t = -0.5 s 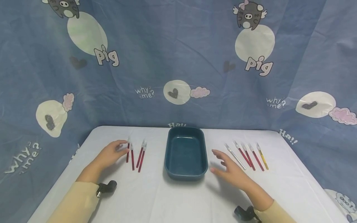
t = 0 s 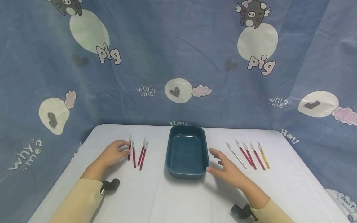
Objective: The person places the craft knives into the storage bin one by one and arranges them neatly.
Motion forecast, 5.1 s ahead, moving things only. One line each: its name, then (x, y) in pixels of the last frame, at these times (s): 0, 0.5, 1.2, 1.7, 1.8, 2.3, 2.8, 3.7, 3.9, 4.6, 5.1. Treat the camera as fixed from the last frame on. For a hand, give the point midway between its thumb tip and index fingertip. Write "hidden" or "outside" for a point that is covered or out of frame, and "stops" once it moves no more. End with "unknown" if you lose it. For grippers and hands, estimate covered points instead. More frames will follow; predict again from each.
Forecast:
red craft knife: (130, 147) (130, 147) (128, 148) (127, 148) (127, 148) (124, 148) (125, 148) (142, 145) (148, 144) (163, 143) (174, 141)
left hand: (126, 148) (127, 148) (126, 146) (125, 147) (124, 147) (121, 145) (122, 144) (139, 142) (145, 142) (159, 141) (171, 139)

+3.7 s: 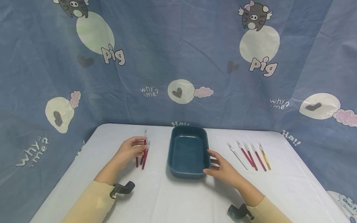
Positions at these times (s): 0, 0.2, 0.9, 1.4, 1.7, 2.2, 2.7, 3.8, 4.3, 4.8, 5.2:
red craft knife: (145, 144) (151, 144) (165, 143) (176, 141) (184, 143) (193, 145) (197, 148) (201, 154) stops
left hand: (141, 142) (147, 142) (161, 141) (173, 139) (181, 141) (189, 143) (194, 146) (197, 152) (197, 151) (197, 147) (196, 146)

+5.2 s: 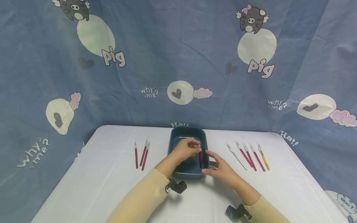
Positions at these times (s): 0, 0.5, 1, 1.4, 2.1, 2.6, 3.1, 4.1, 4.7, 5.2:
left hand: (195, 146) (188, 147) (175, 146) (167, 147) (145, 146) (136, 146) (133, 148) (135, 151) (133, 152) (131, 151)

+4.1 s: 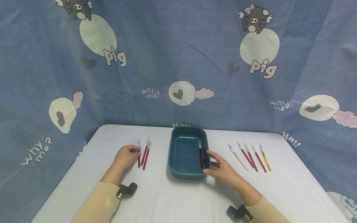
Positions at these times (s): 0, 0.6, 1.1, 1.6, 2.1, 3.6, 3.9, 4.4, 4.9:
red craft knife: (139, 154) (137, 154) (136, 153) (136, 154) (142, 151) (177, 146) (185, 147) (192, 149) (196, 153)
left hand: (136, 150) (135, 151) (133, 150) (133, 149) (139, 145) (174, 144) (182, 145) (188, 147) (192, 150)

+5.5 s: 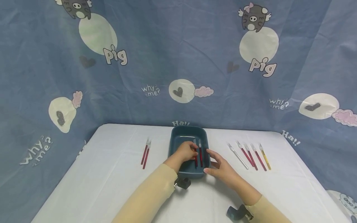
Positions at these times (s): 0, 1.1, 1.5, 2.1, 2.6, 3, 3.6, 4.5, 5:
left hand: (192, 151) (193, 151) (193, 150) (195, 144) (191, 146) (187, 148) (164, 144) (142, 147) (142, 150)

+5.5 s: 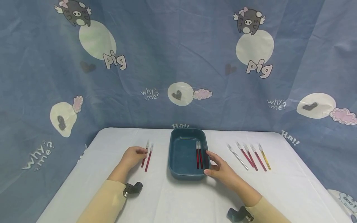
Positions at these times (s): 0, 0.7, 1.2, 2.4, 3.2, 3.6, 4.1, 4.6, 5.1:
red craft knife: (145, 154) (144, 154) (143, 154) (149, 152) (161, 148) (172, 148) (182, 147) (189, 148) (191, 150)
left hand: (142, 153) (142, 152) (139, 152) (145, 149) (158, 147) (169, 147) (180, 146) (186, 147) (188, 149)

